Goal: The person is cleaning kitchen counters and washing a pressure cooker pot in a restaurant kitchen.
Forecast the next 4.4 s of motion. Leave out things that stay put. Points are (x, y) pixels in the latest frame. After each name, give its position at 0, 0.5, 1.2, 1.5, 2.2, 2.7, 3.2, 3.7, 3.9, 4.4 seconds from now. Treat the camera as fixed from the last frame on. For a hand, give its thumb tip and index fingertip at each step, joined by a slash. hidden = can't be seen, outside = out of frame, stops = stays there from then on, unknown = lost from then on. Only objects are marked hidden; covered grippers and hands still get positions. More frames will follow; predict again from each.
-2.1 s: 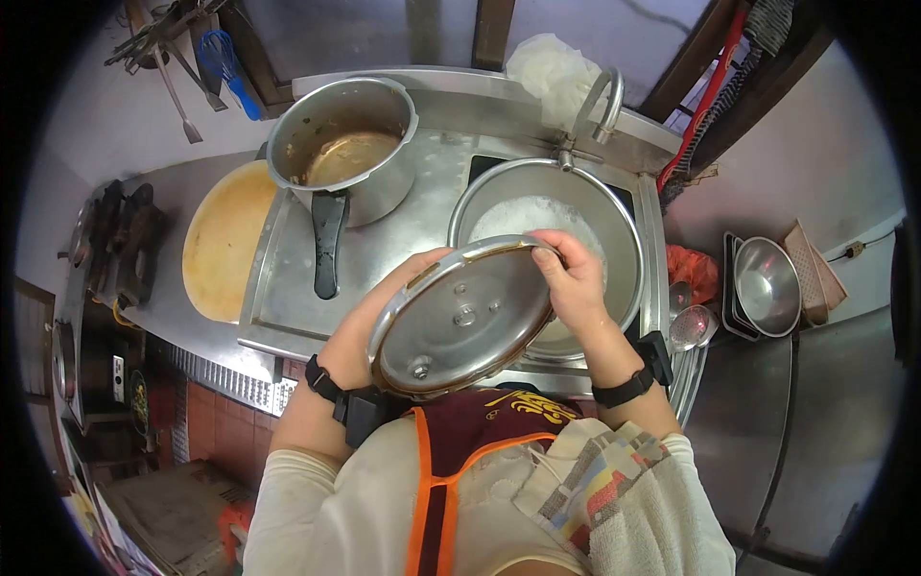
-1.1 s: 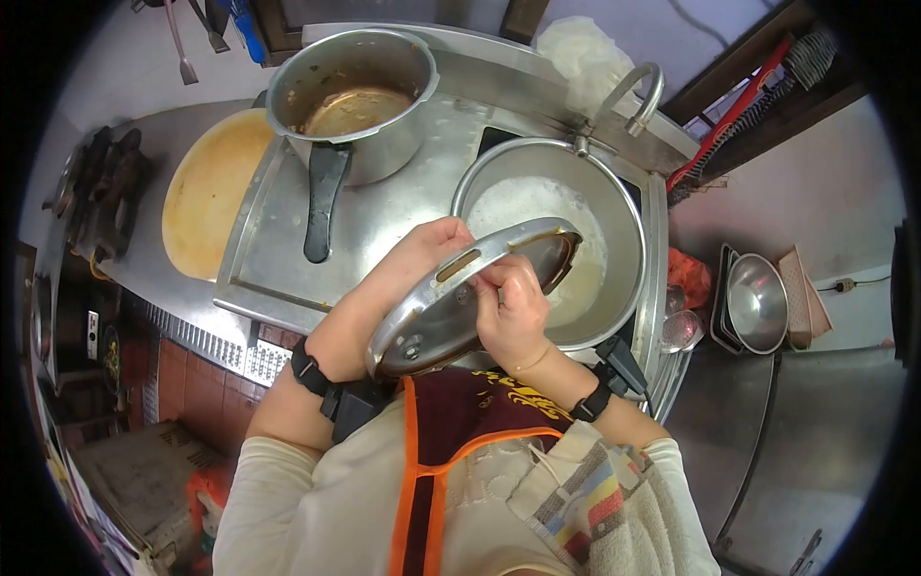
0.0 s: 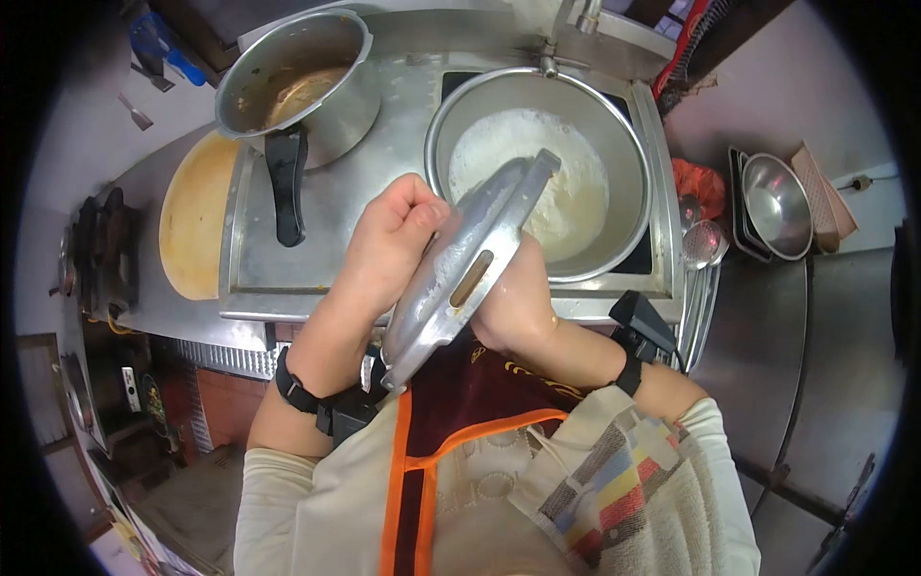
pressure cooker lid with black handle: (463, 266) (415, 238) (413, 210) (438, 227) (459, 239) (456, 231) (459, 232) (451, 232) (443, 230) (439, 230)
left hand: (436, 209)/(438, 218) (384, 180)/(384, 196) (395, 173)/(394, 190) (405, 184)/(401, 199) (422, 202)/(413, 208) (419, 199)/(417, 208) (421, 193)/(419, 204) (418, 196)/(418, 202) (404, 196)/(406, 194) (404, 204)/(405, 197)
right hand: (453, 239)/(454, 232) (449, 232)/(461, 199) (408, 221)/(424, 214) (413, 254)/(408, 230) (411, 280)/(410, 262) (440, 215)/(425, 221) (437, 234)/(433, 220) (443, 228)/(435, 222) (443, 208)/(431, 209) (441, 186)/(425, 191)

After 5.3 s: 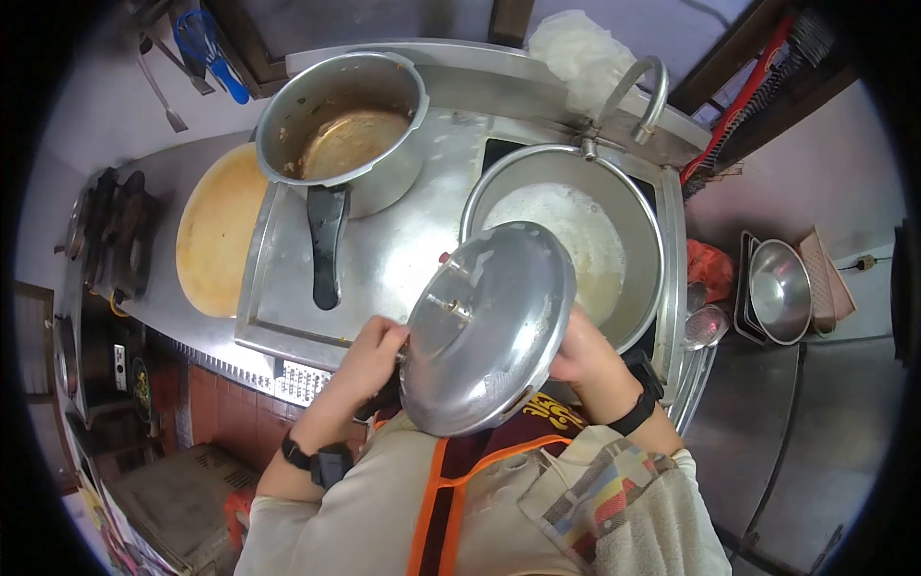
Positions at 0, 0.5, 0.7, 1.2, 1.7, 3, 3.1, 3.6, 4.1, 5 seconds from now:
pressure cooker lid with black handle: (485, 327) (489, 314) (482, 310) (446, 275) (445, 272) (466, 285) (465, 286) (459, 274) (461, 268) (462, 259)
white dishcloth: hidden hidden hidden (570, 263) (562, 219) (550, 251) (558, 285) (561, 312) (554, 298) (542, 266)
left hand: (399, 333)/(398, 329) (399, 414)/(381, 379) (404, 415)/(391, 384) (399, 396)/(395, 366) (393, 384)/(380, 352) (400, 385)/(385, 354) (400, 386)/(383, 355) (401, 381)/(387, 350) (402, 379)/(387, 343) (399, 363)/(386, 332)
right hand: (529, 287)/(498, 288) (584, 256)/(549, 250) (570, 241)/(544, 236) (526, 295)/(531, 268) (555, 209)/(543, 199) (547, 266)/(548, 262) (548, 284)/(554, 281) (563, 297)/(570, 287) (549, 305)/(550, 294) (535, 283)/(532, 271)

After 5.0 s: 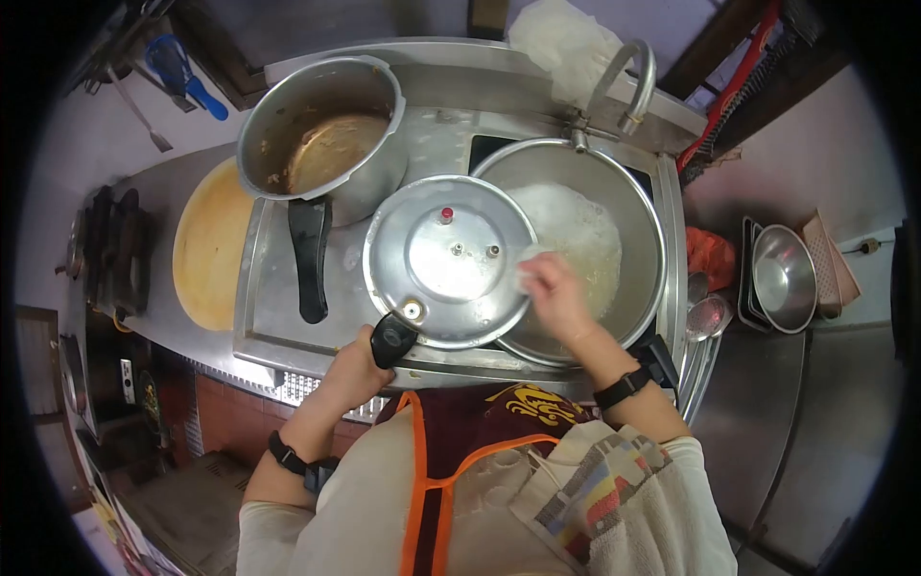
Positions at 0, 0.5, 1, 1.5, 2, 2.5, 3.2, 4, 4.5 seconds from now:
pressure cooker lid with black handle: (450, 262) (440, 259) (471, 294) (487, 304) (500, 316) (513, 307) (467, 244) (489, 238) (508, 268)
white dishcloth: (530, 268) (555, 265) (579, 214) (430, 257) (505, 224) (589, 266) (591, 262) (541, 261) (549, 281)
left hand: (391, 371)/(377, 340) (372, 367)/(358, 338) (378, 381)/(374, 349) (390, 364)/(386, 332) (410, 375)/(407, 345) (409, 373)/(404, 342) (382, 353)/(368, 317) (406, 349)/(395, 308) (425, 375)/(417, 337)
right hand: (526, 284)/(522, 271) (559, 278)/(567, 250) (575, 230)/(572, 211) (425, 291)/(424, 278) (499, 232)/(510, 226) (613, 256)/(610, 259) (600, 268)/(602, 258) (539, 281)/(546, 239) (560, 305)/(555, 275)

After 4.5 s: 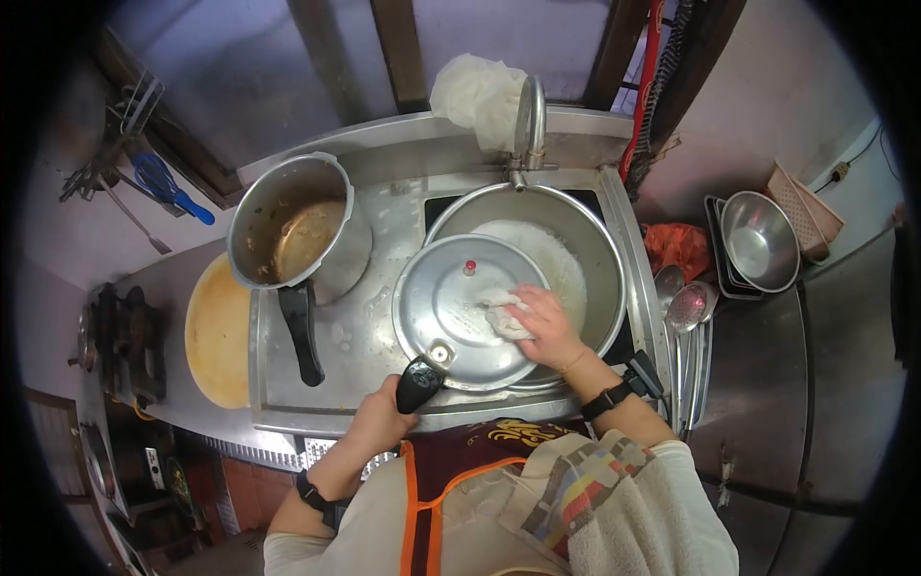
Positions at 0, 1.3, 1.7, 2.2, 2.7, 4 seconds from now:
pressure cooker lid with black handle: (469, 311) (432, 308) (455, 316) (447, 303) (419, 319) (271, 408)
white dishcloth: (504, 314) (527, 287) (439, 281) (484, 328) (523, 311) (511, 325)
left hand: (415, 416)/(404, 385) (387, 452)/(418, 436) (408, 460)/(433, 447) (404, 471)/(426, 446) (371, 477)/(400, 459) (287, 524)/(303, 509)
right hand: (520, 333)/(505, 307) (530, 285)/(526, 272) (439, 309)/(433, 286) (491, 334)/(485, 329) (550, 284)/(551, 275) (508, 343)/(518, 306)

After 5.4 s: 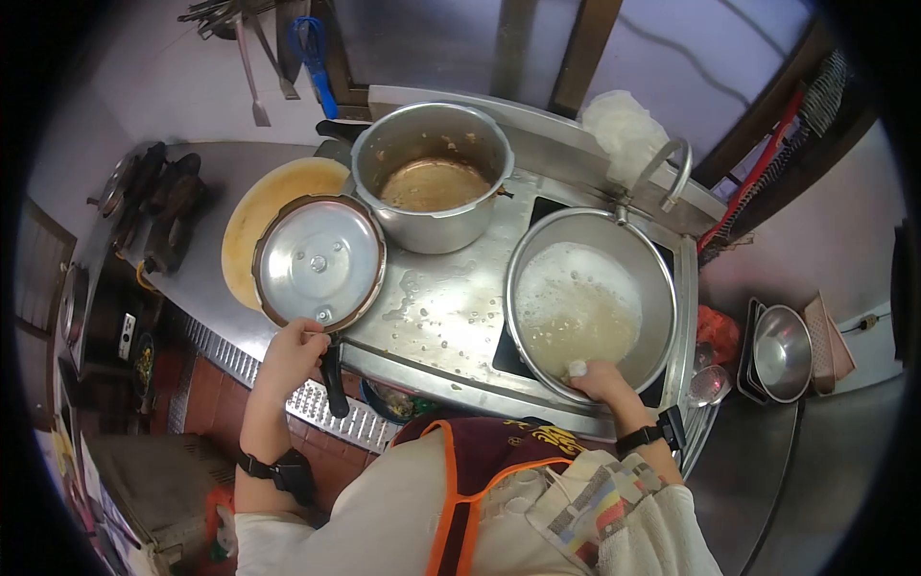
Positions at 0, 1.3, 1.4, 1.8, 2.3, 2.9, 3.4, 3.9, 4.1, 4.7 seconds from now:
pressure cooker lid with black handle: (319, 264) (320, 261) (320, 261) (320, 261) (315, 263) (270, 271) (593, 231) (724, 360) (742, 411) (768, 446)
white dishcloth: (577, 370) (648, 386) (648, 385) (651, 387) (647, 380) (627, 381) (619, 340) (574, 330) stops
left hand: (324, 339)/(322, 333) (322, 200)/(325, 203) (327, 193)/(328, 197) (278, 268)/(259, 268) (334, 373)/(352, 377) (294, 417)/(299, 403) (463, 408)/(459, 388) (606, 405)/(610, 380) (636, 426)/(643, 396) (629, 399)/(637, 393)
right hand: (569, 382)/(582, 377) (657, 380)/(664, 369) (656, 380)/(663, 369) (652, 382)/(658, 373) (648, 377)/(652, 368) (646, 385)/(657, 375) (648, 361)/(681, 347) (687, 411)/(702, 379) (734, 429)/(734, 417) (737, 477)/(747, 467)

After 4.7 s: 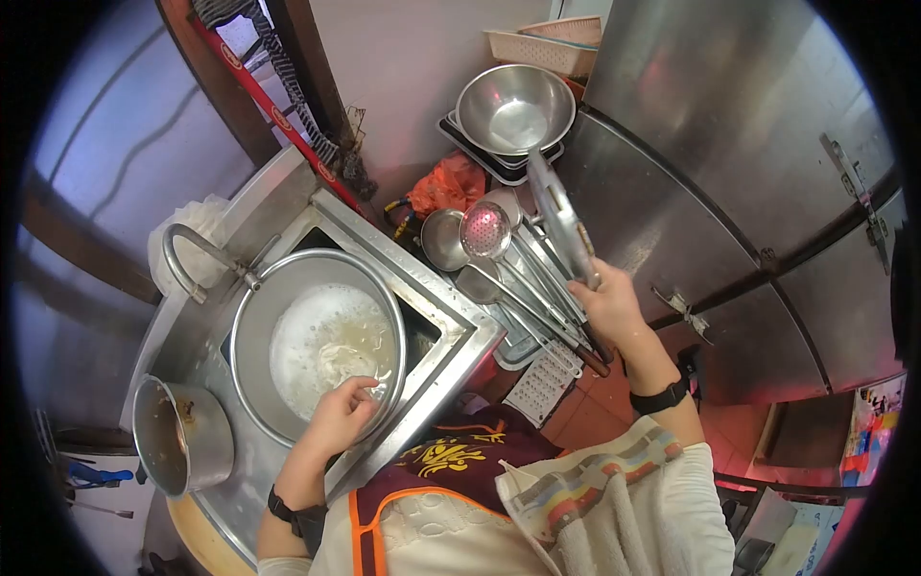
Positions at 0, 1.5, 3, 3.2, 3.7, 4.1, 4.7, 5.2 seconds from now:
pressure cooker lid with black handle: (561, 219) (504, 269) (495, 275) stops
dirty pressure cooker pot: (181, 436) (181, 436) (178, 437) (181, 435) (175, 472) (184, 526) (168, 557) (182, 507)
large steel wash basin: (318, 350) (318, 350) (317, 352) (322, 349) (321, 351) (305, 385) (270, 428) hidden
left hand: (370, 406)/(375, 388) (341, 435)/(345, 421) (174, 486)/(187, 490) (180, 485)/(185, 482) (195, 533)/(196, 524) outside outside outside
right hand: (571, 287)/(570, 262) (511, 329)/(501, 297) (395, 345)/(403, 326) (393, 344)/(393, 337) (384, 347)/(380, 340) (380, 377)/(372, 369) (319, 427)/(314, 410) (228, 435)/(231, 427)

